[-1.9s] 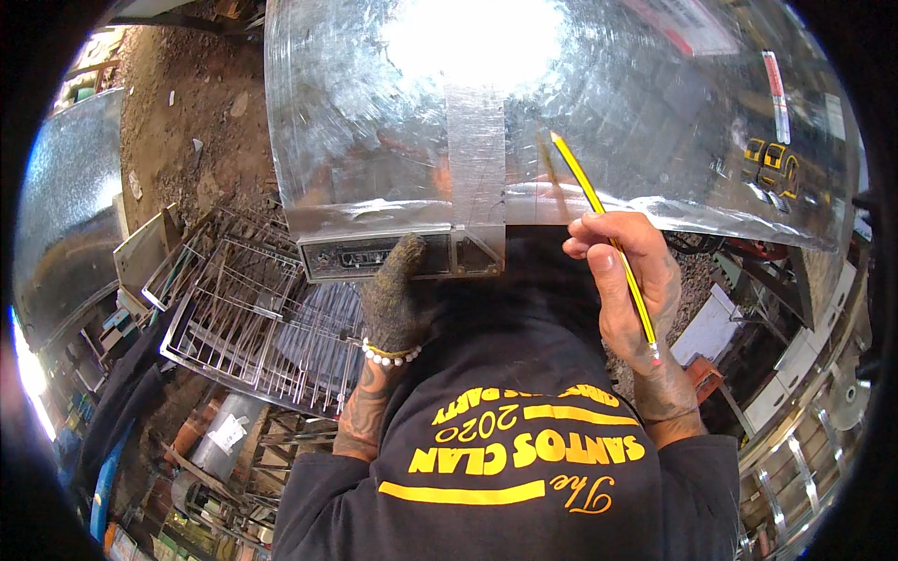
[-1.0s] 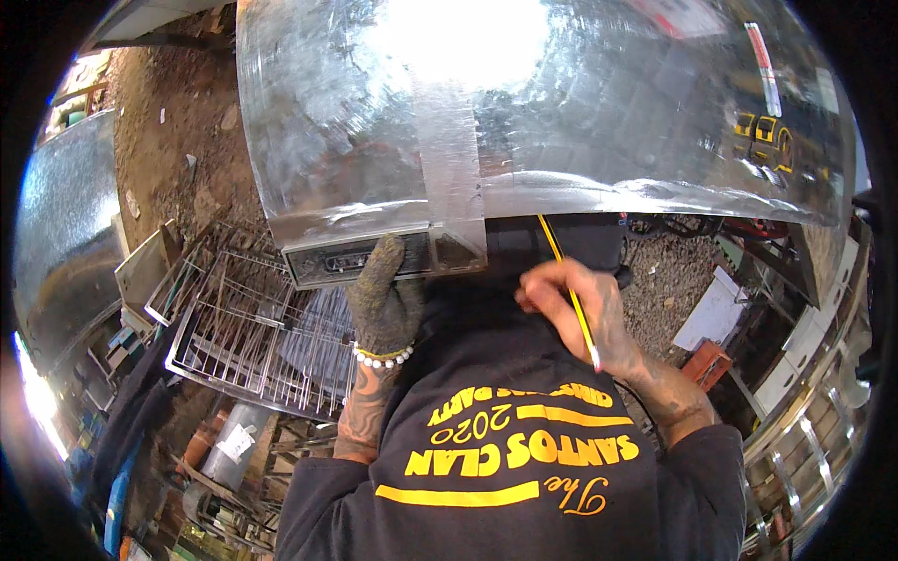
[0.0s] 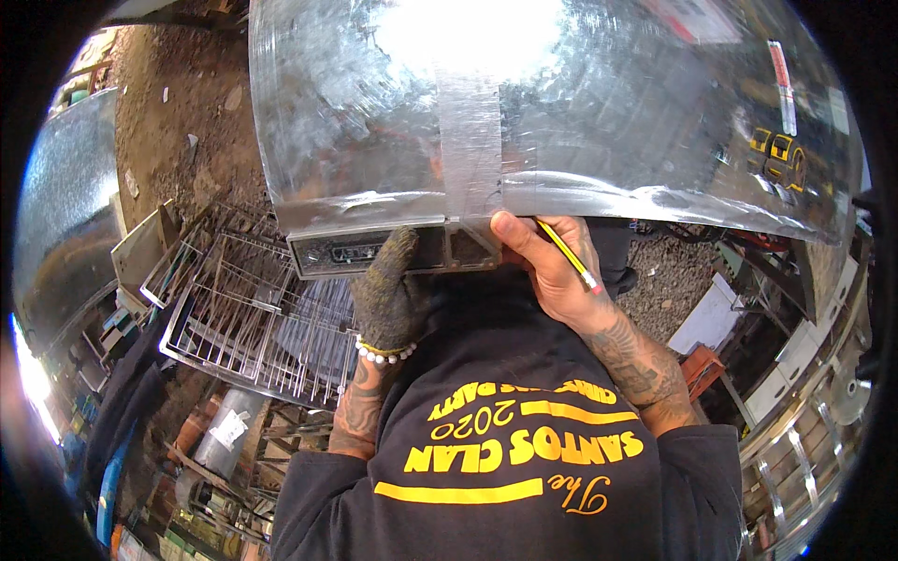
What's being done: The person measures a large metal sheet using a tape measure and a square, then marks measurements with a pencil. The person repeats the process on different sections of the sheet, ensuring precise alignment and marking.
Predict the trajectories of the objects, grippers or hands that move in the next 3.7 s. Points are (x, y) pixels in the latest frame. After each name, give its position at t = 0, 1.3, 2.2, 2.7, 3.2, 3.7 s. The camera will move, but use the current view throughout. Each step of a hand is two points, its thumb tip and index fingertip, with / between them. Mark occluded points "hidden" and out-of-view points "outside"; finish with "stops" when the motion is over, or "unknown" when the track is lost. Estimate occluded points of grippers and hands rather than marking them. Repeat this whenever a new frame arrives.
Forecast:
yellow and black pencil: (561, 250) (611, 334) (633, 186) (591, 294) (528, 246) (527, 244)
metal try square: (449, 233) (449, 233) (458, 227) (449, 229) (432, 233) (426, 234)
left hand: (438, 267)/(412, 226) (444, 283)/(402, 229) (452, 291)/(406, 230) (447, 284)/(404, 229) (416, 260)/(396, 233) (413, 259)/(395, 231)
right hand: (501, 216)/(493, 240) (589, 324)/(579, 313) (608, 172)/(613, 183) (568, 292)/(553, 273) (468, 232)/(453, 227) (461, 232)/(446, 221)

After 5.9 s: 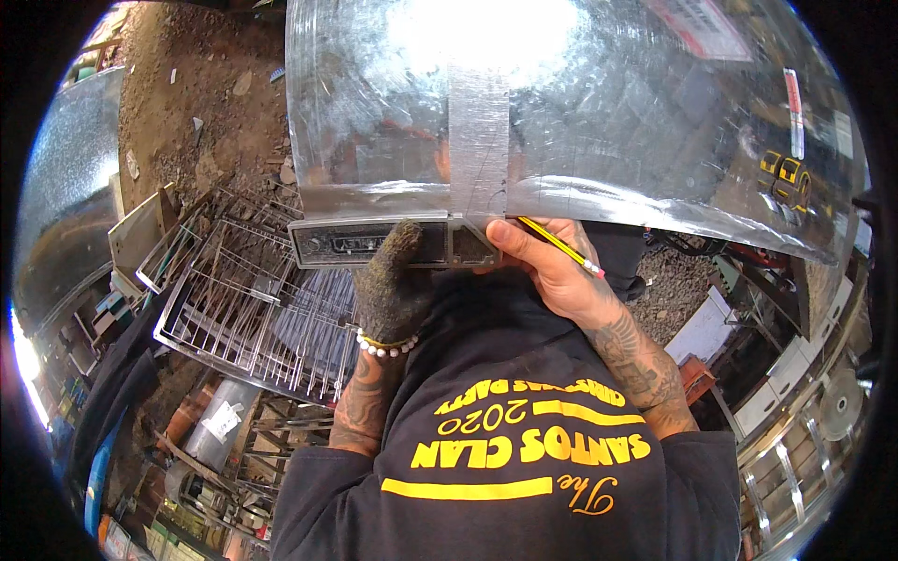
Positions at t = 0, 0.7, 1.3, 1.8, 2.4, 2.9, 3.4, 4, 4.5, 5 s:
yellow and black pencil: (556, 244) (640, 292) (607, 312) (605, 299) (569, 260) (534, 236) (540, 235) stops
metal try square: (453, 230) (452, 222) (456, 220) (454, 218) (434, 216) (432, 218) (440, 220) stops
left hand: (442, 263)/(416, 222) (420, 255)/(412, 220) (423, 260)/(412, 223) (445, 259)/(410, 216) (391, 237)/(397, 213) (370, 228)/(397, 205) (395, 247)/(400, 221) (394, 240)/(401, 217) (399, 245)/(399, 220) (403, 249)/(402, 221)
right hand: (497, 223)/(474, 221) (626, 295)/(621, 277) (582, 301)/(589, 295) (582, 299)/(590, 291) (534, 242)/(510, 236) (475, 214)/(453, 204) (478, 218)/(459, 201) (480, 213)/(457, 205) (479, 214)/(456, 206) (477, 218)/(459, 213)

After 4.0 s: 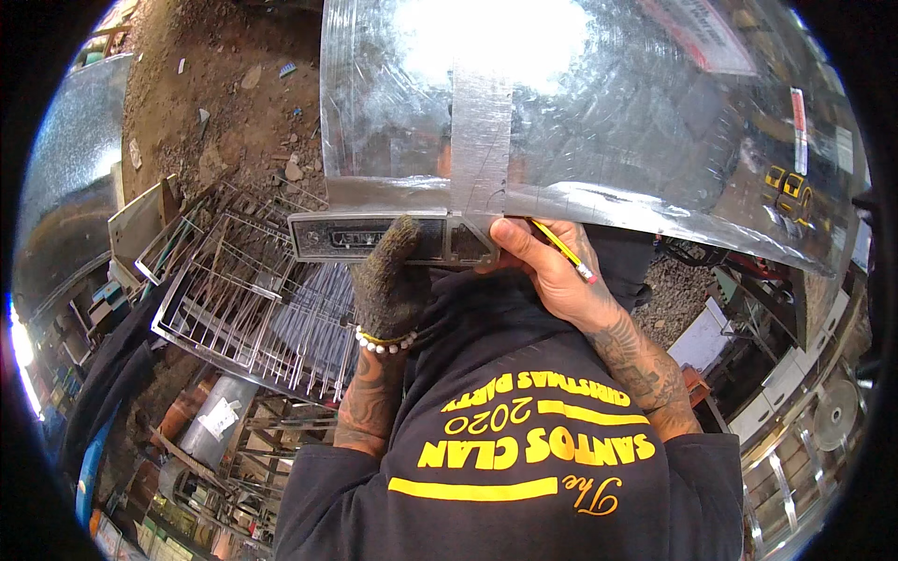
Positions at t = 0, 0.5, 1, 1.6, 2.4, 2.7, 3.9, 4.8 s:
yellow and black pencil: (560, 247) (560, 248) (561, 247) (639, 180) (603, 325) (700, 250) (753, 37) (826, 216)
metal try square: (453, 227) (453, 228) (454, 229) (454, 225) (451, 224) (432, 243) (717, 36) (746, 75)
left hand: (409, 246)/(416, 224) (413, 251)/(414, 227) (418, 256)/(417, 227) (409, 250)/(410, 223) (411, 255)/(413, 224) (401, 264)/(381, 237) (347, 105)/(357, 83) (390, 102)/(404, 96)
right hand: (502, 222)/(476, 214) (500, 224)/(476, 215) (498, 228)/(478, 221) (627, 166)/(626, 159) (583, 304)/(591, 295) (636, 285)/(632, 247) (711, 60)/(720, 38) (789, 182)/(814, 188)

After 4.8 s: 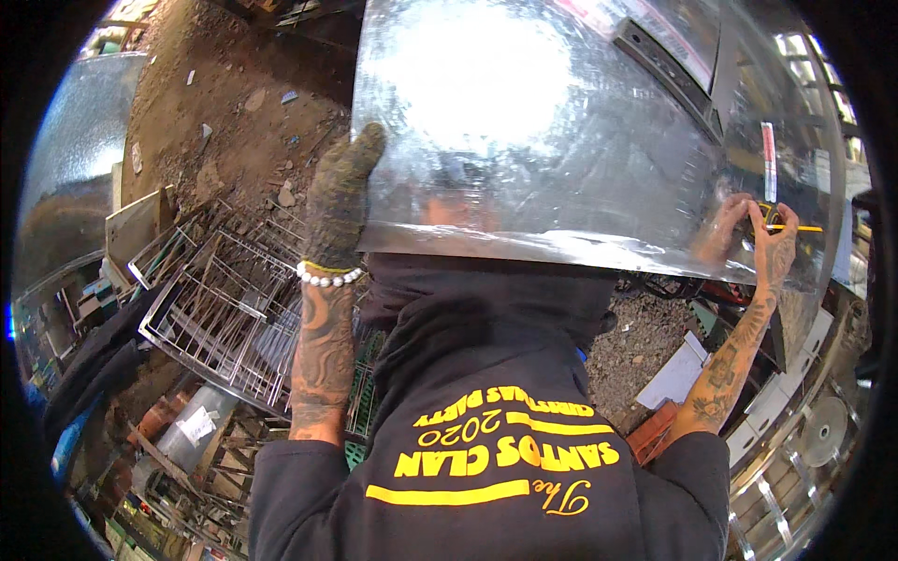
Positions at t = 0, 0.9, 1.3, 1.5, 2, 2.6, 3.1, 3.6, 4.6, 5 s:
yellow and black pencil: (793, 229) (760, 258) (671, 288) (623, 302) (580, 334) (722, 286) (723, 268) (730, 239) (786, 250) (769, 252)
yellow and black tape measure: (770, 216) (664, 297) (565, 363) (563, 375) (540, 379) (680, 325) (696, 300) (691, 284) (700, 258) (701, 235)
left hand: (378, 139)/(390, 134) (584, 333)/(598, 279) (527, 405)/(572, 333) (520, 432)/(566, 340) (514, 408)/(503, 350) (211, 282)/(217, 275) (296, 277)/(230, 250) (371, 287)/(382, 252) (367, 275)/(378, 245) (367, 272)/(379, 244)
right hand: (753, 202)/(780, 204) (637, 299)/(700, 267) (602, 451)/(637, 292) (537, 426)/(601, 348) (513, 435)/(536, 357) (675, 357)/(693, 300) (680, 330)/(705, 291) (688, 301)/(717, 262) (786, 297)/(762, 249) (777, 212)/(752, 209)

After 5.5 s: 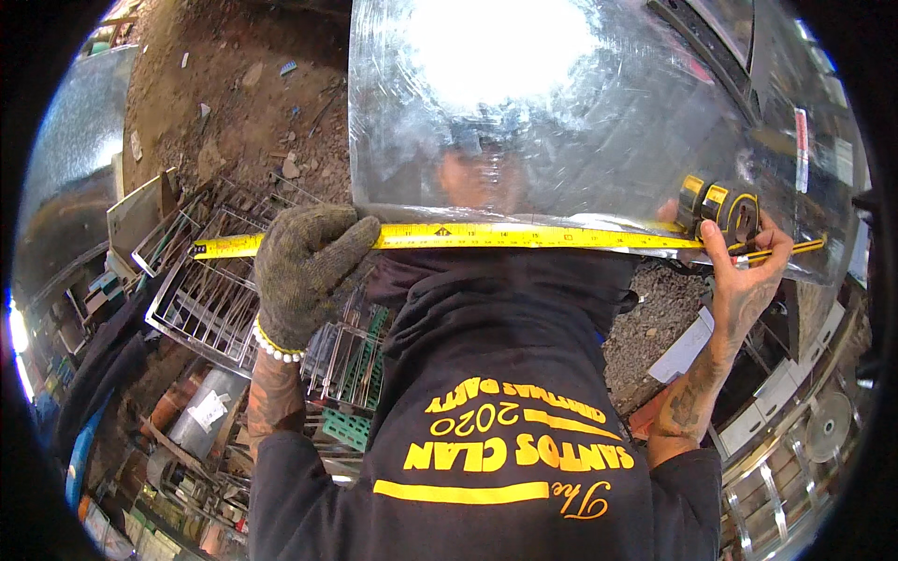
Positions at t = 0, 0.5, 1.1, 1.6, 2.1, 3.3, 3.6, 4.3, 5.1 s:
yellow and black pencil: (779, 252) (772, 261) (777, 272) (776, 270) (779, 279) (698, 187) (676, 191) (652, 201) (620, 188)
yellow and black tape measure: (730, 213) (726, 215) (733, 223) (732, 220) (733, 223) (635, 241) (742, 234) (731, 234) (729, 230)
left hand: (363, 254)/(372, 224) (366, 252)/(367, 221) (375, 252)/(376, 220) (375, 251)/(379, 219) (374, 250)/(376, 218) (369, 245)/(376, 211) (374, 241)/(376, 213) (372, 245)/(376, 211) (383, 242)/(384, 214)
right hand: (709, 221)/(755, 230) (701, 229)/(748, 243) (717, 235)/(754, 253) (718, 234)/(754, 252) (712, 245)/(767, 246) (725, 214)/(693, 150) (678, 180)/(644, 158) (566, 205)/(562, 192) (534, 212)/(530, 203)

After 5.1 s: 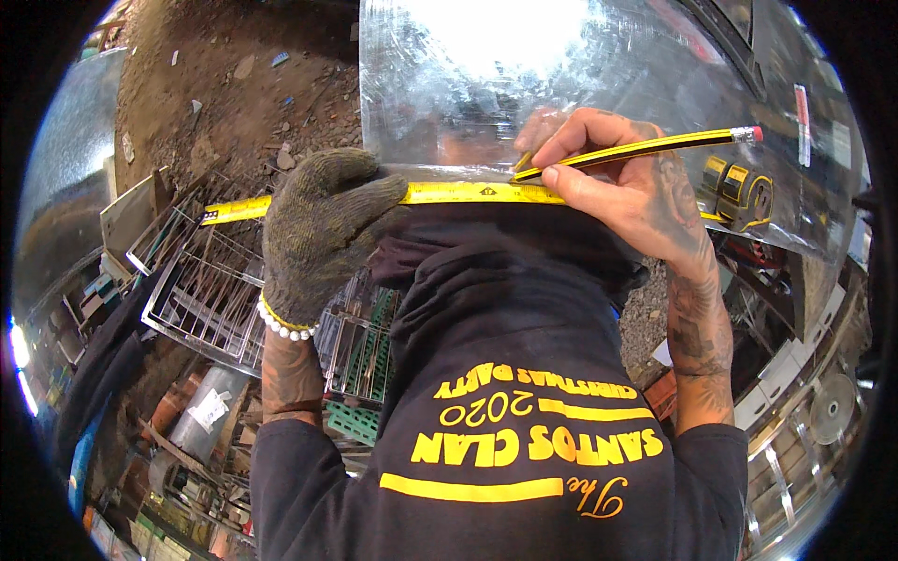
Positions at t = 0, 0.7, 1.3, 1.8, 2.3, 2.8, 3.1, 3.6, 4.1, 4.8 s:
yellow and black pencil: (638, 149) (611, 145) (618, 110) (595, 125) (593, 128) (595, 127) (594, 127) (593, 128) (592, 126) (549, 248)
yellow and black tape measure: (745, 194) (740, 193) (737, 201) (724, 194) stops
right hand: (553, 174)/(546, 167) (515, 175)/(512, 166) (510, 150)/(503, 139) (484, 173)/(491, 163) (485, 173)/(489, 163) (490, 173)/(489, 166) (489, 174)/(489, 165) (483, 172)/(490, 163) (487, 171)/(488, 160) (512, 217)/(504, 196)

